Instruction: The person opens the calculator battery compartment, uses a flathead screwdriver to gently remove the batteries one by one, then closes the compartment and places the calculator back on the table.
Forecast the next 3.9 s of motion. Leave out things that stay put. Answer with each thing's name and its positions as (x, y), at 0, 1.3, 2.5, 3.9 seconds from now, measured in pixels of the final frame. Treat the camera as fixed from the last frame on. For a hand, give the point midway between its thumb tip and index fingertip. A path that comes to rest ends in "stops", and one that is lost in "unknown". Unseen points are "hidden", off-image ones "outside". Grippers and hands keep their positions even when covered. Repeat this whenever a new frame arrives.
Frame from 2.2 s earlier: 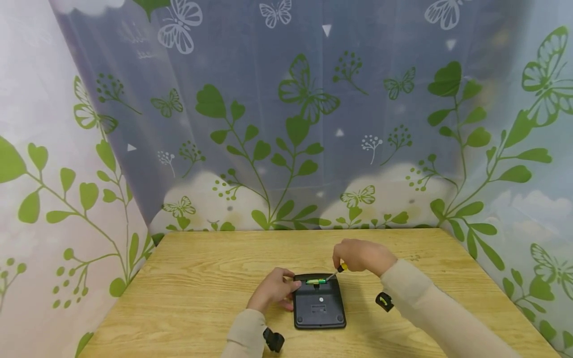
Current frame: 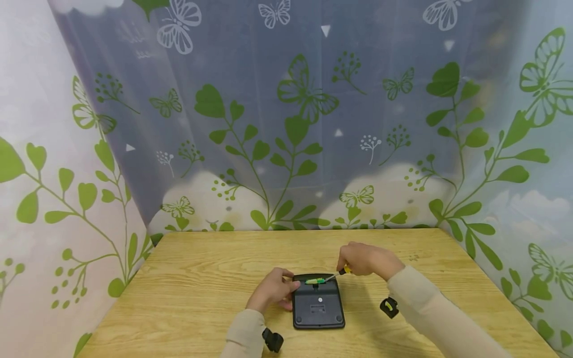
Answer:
yellow-handled flathead screwdriver: (346, 271) (345, 271) (348, 275) (374, 270)
right hand: (341, 266) (342, 265) (345, 271) (370, 266)

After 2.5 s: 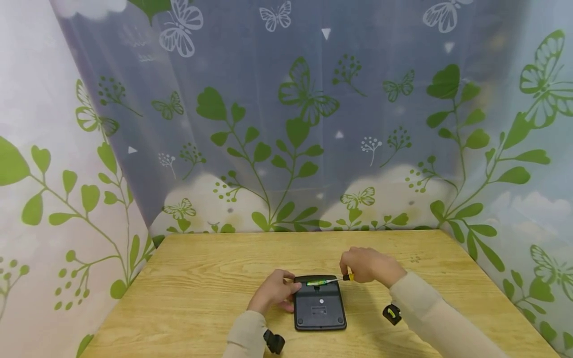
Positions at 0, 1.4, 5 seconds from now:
yellow-handled flathead screwdriver: (349, 276) (375, 271) (436, 284)
right hand: (346, 273) (371, 267) (431, 273)

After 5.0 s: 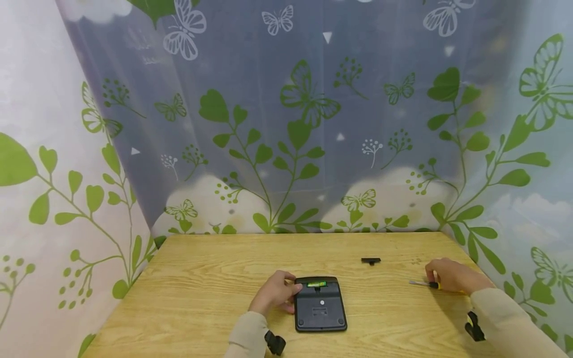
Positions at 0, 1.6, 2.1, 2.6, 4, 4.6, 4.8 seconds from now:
right hand: (432, 275) (437, 275) (436, 276) (429, 273) (350, 265) (333, 275) (329, 276)

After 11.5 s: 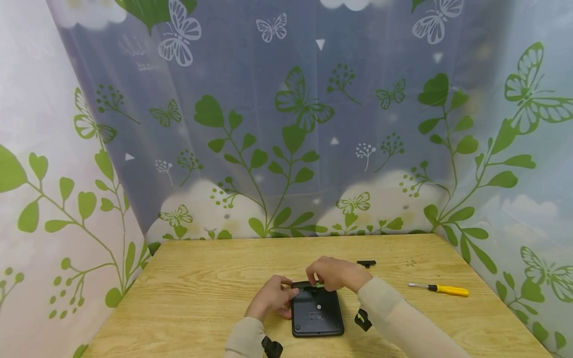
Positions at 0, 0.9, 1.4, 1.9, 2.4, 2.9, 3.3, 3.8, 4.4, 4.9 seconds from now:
green battery: (320, 285) (327, 284) (332, 283) (337, 282) (340, 282) (343, 282) (347, 283) (352, 283) stops
right hand: (320, 280) (327, 279) (331, 278) (335, 278) (337, 277) (342, 277) (345, 276) (348, 277) stops

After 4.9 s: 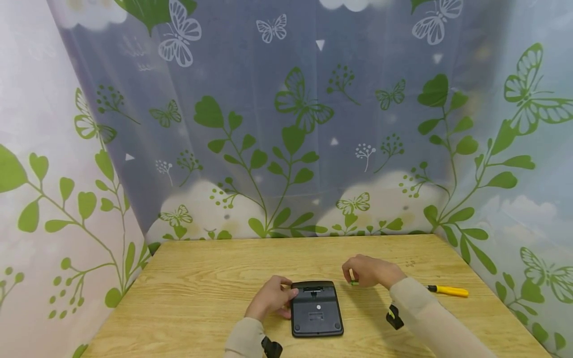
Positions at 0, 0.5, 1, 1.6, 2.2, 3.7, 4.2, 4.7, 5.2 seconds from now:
green battery: (355, 283) (357, 284) (358, 283) (360, 282) (364, 283) (371, 284) (373, 283) stops
right hand: (352, 277) (352, 279) (354, 277) (357, 276) (360, 276) (367, 275) (369, 275) stops

